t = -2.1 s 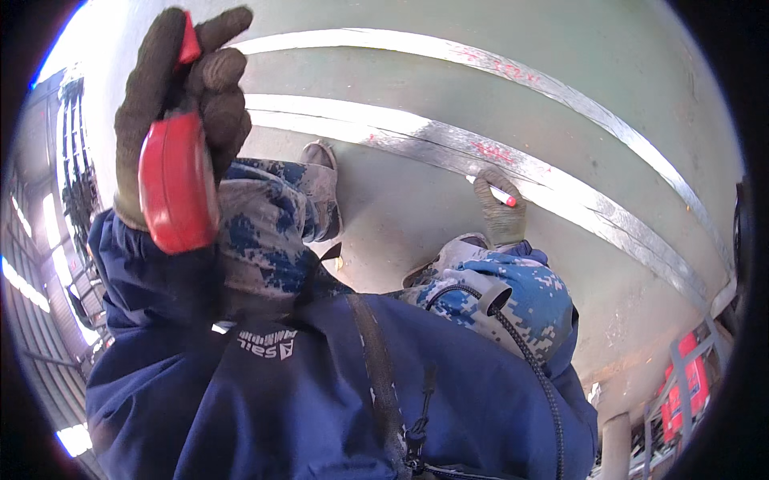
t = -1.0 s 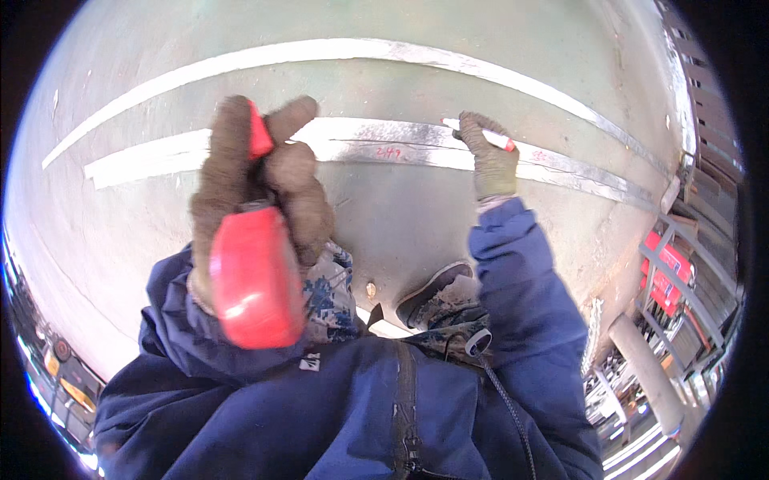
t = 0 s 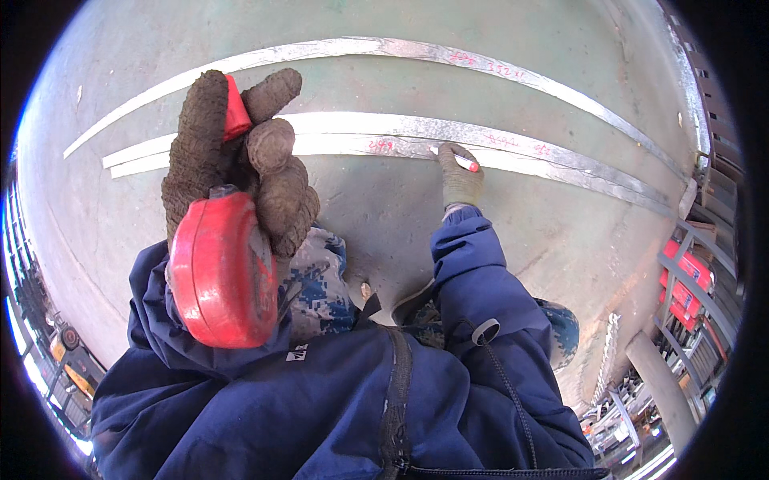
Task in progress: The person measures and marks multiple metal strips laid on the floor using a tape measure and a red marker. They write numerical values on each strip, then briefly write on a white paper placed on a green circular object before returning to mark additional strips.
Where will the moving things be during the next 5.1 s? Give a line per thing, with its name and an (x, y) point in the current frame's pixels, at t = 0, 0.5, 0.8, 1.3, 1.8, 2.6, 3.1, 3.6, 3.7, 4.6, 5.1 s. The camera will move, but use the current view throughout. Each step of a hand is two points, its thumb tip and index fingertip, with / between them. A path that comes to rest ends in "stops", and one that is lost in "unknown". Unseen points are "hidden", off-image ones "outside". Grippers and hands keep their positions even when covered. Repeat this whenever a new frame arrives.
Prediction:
red tape measure: (223, 270) (221, 287) (213, 292) (216, 281) (214, 284) (225, 284) (228, 282) (229, 278) (228, 285) (230, 292) (227, 298)
white and red marker: (455, 158) (414, 154) (409, 154) (411, 154) (439, 155) (455, 159) (450, 159) (431, 156) (427, 155) (435, 158) (435, 155)
red marker cap: (237, 108) (229, 113) (223, 110) (229, 108) (225, 108) (248, 96) (253, 92) (255, 93) (250, 93) (254, 99) (248, 100)
left hand: (187, 110)/(280, 79) (164, 146)/(257, 113) (149, 158)/(240, 124) (153, 160)/(244, 128) (152, 157)/(245, 127) (152, 155)/(249, 132) (162, 151)/(263, 131) (166, 146)/(267, 130) (162, 155)/(262, 137) (179, 148)/(278, 138) (188, 137)/(293, 133)
right hand: (441, 147)/(446, 149) (396, 148)/(401, 147) (392, 147)/(398, 145) (394, 148)/(402, 145) (425, 143)/(427, 145) (441, 146)/(445, 148) (434, 146)/(438, 149) (415, 149)/(420, 148) (409, 148)/(415, 146) (421, 149)/(426, 150) (418, 146)/(423, 146)

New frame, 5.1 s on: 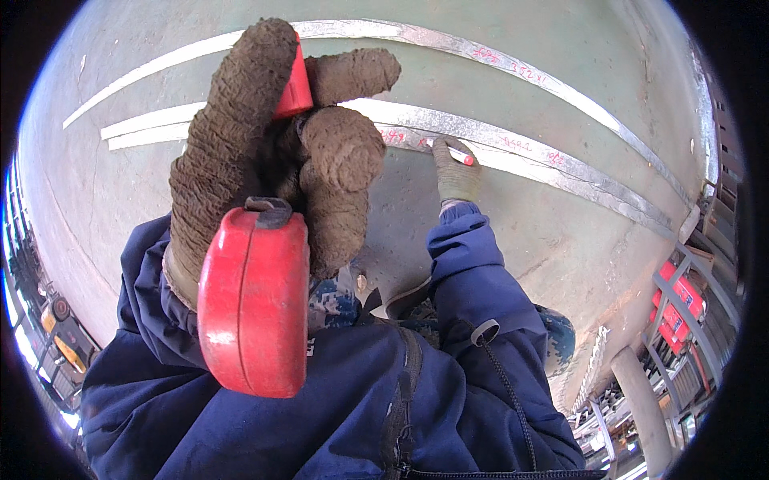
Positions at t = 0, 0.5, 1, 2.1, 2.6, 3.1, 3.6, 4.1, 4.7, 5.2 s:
red tape measure: (254, 300) (292, 292) (381, 311) (374, 302) (371, 271) (336, 251) (360, 264) (352, 304) (280, 277) (297, 287)
white and red marker: (452, 152) (488, 131) (562, 139) (484, 112) (450, 84) (612, 114) (505, 108) (543, 145) (470, 132) (465, 137)
red marker cap: (296, 80) (333, 108) (419, 161) (398, 211) (506, 122) (561, 78) (415, 138) (419, 167) (304, 118) (346, 132)
left hand: (221, 114)/(338, 123) (306, 78)/(399, 116) (433, 178)/(431, 202) (420, 175)/(432, 169) (408, 141)/(406, 162) (368, 82)/(400, 84) (394, 100)/(407, 125) (406, 126)/(416, 155) (264, 72)/(344, 94) (322, 93)/(381, 124)
right hand: (436, 142)/(441, 142) (480, 111)/(476, 113) (530, 118)/(498, 107) (438, 150)/(426, 158) (407, 89)/(387, 128) (614, 100)/(593, 74) (445, 108)/(428, 92) (467, 133)/(465, 94) (448, 118)/(447, 120) (448, 125)/(447, 129)

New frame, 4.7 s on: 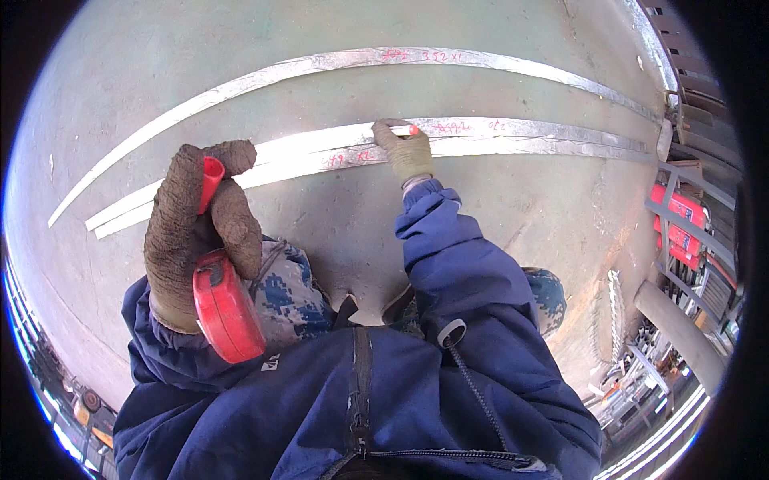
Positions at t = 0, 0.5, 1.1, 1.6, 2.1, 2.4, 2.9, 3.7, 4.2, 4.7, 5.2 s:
red tape measure: (227, 307) (241, 312) (328, 413) (319, 419) (317, 416) (317, 419) (314, 416) (318, 417) (331, 410) (348, 397) (354, 397)
white and red marker: (400, 130) (399, 136) (383, 138) (374, 137) (386, 134) (383, 133) (387, 132) (383, 141) (406, 141) (485, 141) (506, 137)
red marker cap: (209, 184) (242, 182) (372, 341) (366, 346) (366, 343) (366, 346) (364, 344) (370, 345) (382, 342) (396, 335) (398, 334)
left hand: (168, 163)/(236, 152) (210, 163)/(272, 164) (399, 373)/(419, 348) (388, 376)/(411, 346) (387, 376)/(411, 340) (388, 379)/(412, 343) (383, 379)/(409, 349) (392, 380)/(416, 343) (409, 371)/(418, 342) (423, 360)/(428, 337) (422, 360)/(428, 335)
right hand: (374, 125)/(376, 126) (379, 131)/(382, 135) (358, 135)/(364, 134) (349, 134)/(356, 131) (360, 130)/(368, 128) (356, 129)/(364, 125) (363, 128)/(370, 125) (369, 134)/(373, 137) (397, 134)/(405, 138) (477, 128)/(476, 134) (500, 124)/(498, 128)

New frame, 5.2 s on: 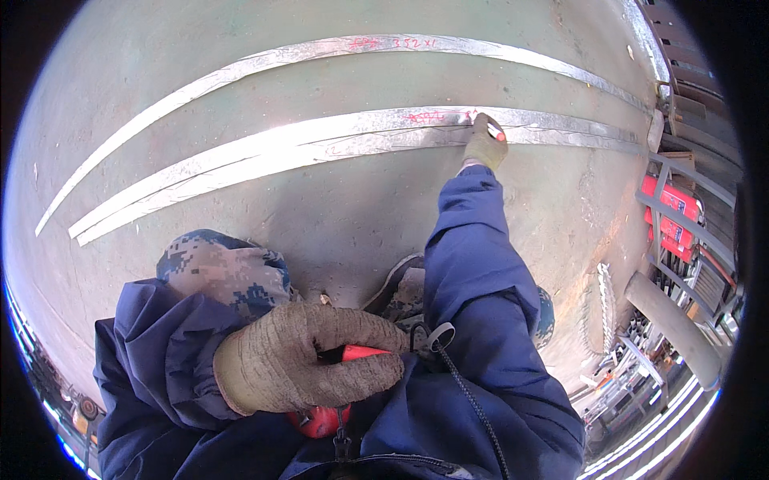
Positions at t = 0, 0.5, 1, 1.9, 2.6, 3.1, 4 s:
red tape measure: (318, 420) (318, 412) (291, 351) (295, 386) (317, 440) (289, 426) outside
white and red marker: (489, 127) (505, 130) (606, 49) (408, 303) (380, 341) (308, 343) (592, 462)
red marker cap: (364, 353) (362, 338) hidden hidden hidden hidden outside
left hand: (390, 383)/(399, 352) (392, 356)/(401, 339) (293, 219)/(327, 212) (330, 292)/(358, 289) (312, 338)/(344, 348) (299, 379)/(301, 365) outside/(556, 471)
right hand: (482, 114)/(481, 118) (492, 107)/(488, 118) (606, 27)/(565, 12) (345, 329)/(330, 284) (329, 354)/(320, 353) (285, 357)/(288, 352) (613, 469)/(591, 477)

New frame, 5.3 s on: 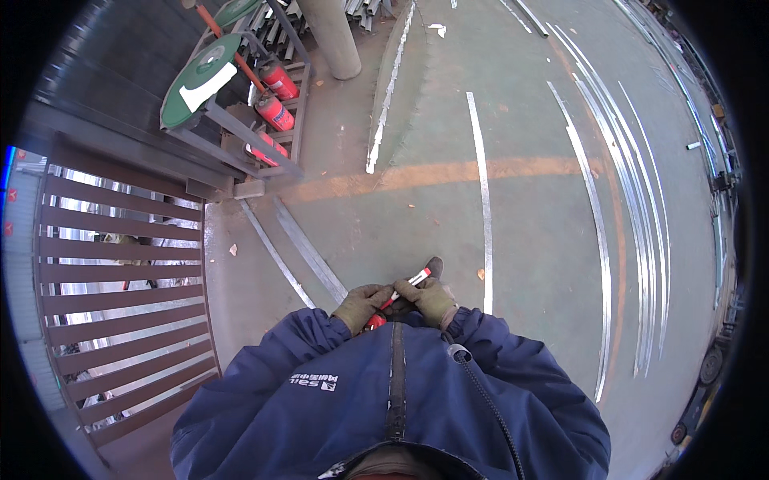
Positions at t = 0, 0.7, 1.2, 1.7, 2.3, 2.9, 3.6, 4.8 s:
red tape measure: (375, 323) (377, 250) (384, 240) (393, 252) hidden hidden (346, 186) (209, 143)
white and red marker: (412, 282) (439, 222) (448, 228) (440, 225) (450, 226) (472, 216) (373, 134) (230, 64)
red marker cap: (387, 302) (410, 239) (415, 234) (418, 232) (421, 229) (445, 222) (354, 156) (198, 129)
left hand: (388, 289)/(394, 293) (399, 254)/(392, 259) (407, 220)/(407, 228) (411, 238)/(403, 248) (429, 236)/(417, 245) (455, 227)/(434, 231) (359, 155)/(357, 170) (198, 128)/(209, 127)
right hand: (395, 285)/(396, 294) (427, 218)/(421, 230) (441, 212)/(425, 232) (427, 217)/(420, 229) (437, 219)/(428, 228) (458, 211)/(450, 219) (359, 133)/(363, 146) (220, 66)/(227, 71)

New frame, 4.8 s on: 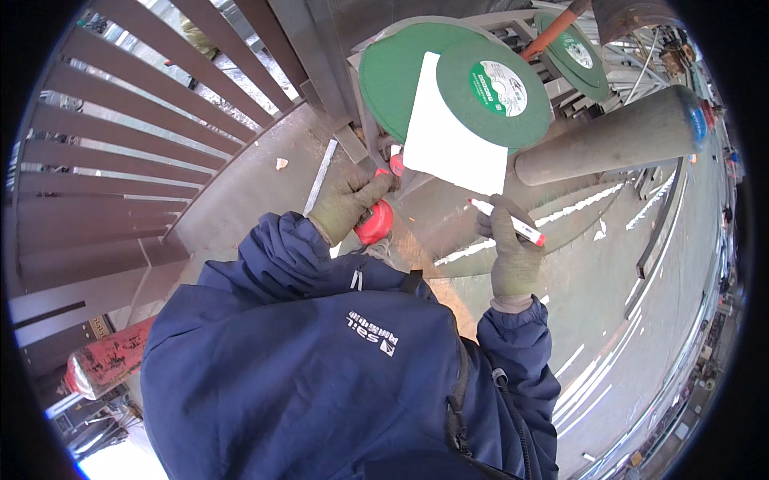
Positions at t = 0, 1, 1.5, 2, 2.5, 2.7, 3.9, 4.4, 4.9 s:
red tape measure: (374, 223) (391, 205) (389, 206) (386, 208) (323, 249) (310, 315) (316, 290) (357, 198) (376, 183)
white and red marker: (507, 222) (479, 180) (476, 178) (496, 189) (515, 221) (492, 238) (518, 243) (512, 149) (495, 134)
red marker cap: (383, 174) (408, 166) (406, 167) (404, 169) hidden hidden hidden (377, 153) (403, 145)
left hand: (386, 182)/(395, 189) (415, 171)/(417, 179) (414, 174)/(418, 179) (409, 173)/(414, 179) (329, 219)/(332, 229) (312, 289)/(313, 298) (311, 264)/(316, 266) (376, 159)/(389, 166) (407, 152)/(408, 160)
right hand: (501, 208)/(494, 200) (461, 166)/(462, 167) (458, 164)/(460, 167) (480, 172)/(480, 170) (512, 204)/(505, 198) (485, 227)/(478, 217) (506, 236)/(512, 212) (494, 148)/(507, 119) (481, 137)/(490, 105)

